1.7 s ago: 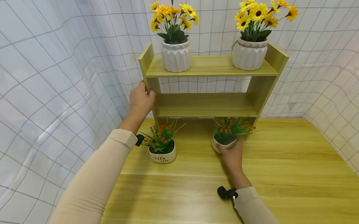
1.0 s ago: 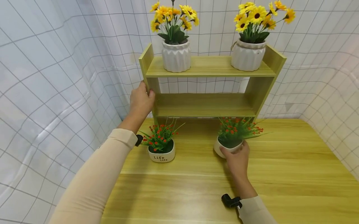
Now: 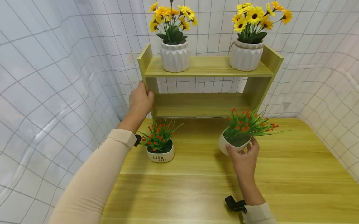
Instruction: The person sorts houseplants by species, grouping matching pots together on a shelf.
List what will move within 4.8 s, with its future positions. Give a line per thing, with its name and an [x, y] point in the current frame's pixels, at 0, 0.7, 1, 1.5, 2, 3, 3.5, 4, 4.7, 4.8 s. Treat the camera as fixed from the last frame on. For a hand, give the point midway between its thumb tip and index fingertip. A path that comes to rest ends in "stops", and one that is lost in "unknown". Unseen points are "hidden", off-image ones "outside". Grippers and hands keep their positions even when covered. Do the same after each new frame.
white oval "Life" pot with orange flowers and long grass: [237, 136] [240, 127] [238, 121] [236, 109] [235, 106] [233, 98] stops
left hand: [144, 89] [143, 90] [144, 90] [143, 90] [138, 71] [140, 66] stops
right hand: [233, 139] [238, 131] [237, 124] [233, 110] [232, 107] [229, 100] [229, 99] stops

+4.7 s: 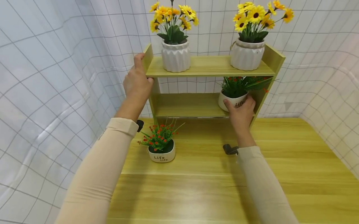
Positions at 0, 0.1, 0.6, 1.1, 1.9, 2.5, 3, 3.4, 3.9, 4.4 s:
white oval "Life" pot with orange flowers: [161, 147] [161, 147] [161, 147] [161, 147] [161, 147] [162, 147] [161, 147] [162, 148] [168, 149] [178, 146]
left hand: [141, 66] [141, 67] [141, 66] [141, 66] [141, 66] [141, 66] [141, 66] [141, 66] [147, 66] [148, 66]
right hand: [231, 96] [231, 96] [232, 100] [208, 121] [171, 145] [163, 148] [162, 147] [162, 148] [167, 149] [178, 146]

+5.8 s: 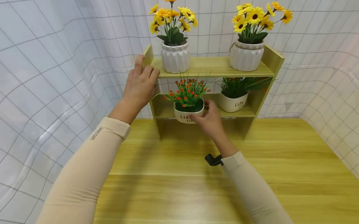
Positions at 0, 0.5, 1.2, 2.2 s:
white oval "Life" pot with orange flowers: [188, 106] [183, 101] [178, 96] [179, 93]
right hand: [190, 108] [184, 102] [180, 96] [180, 93]

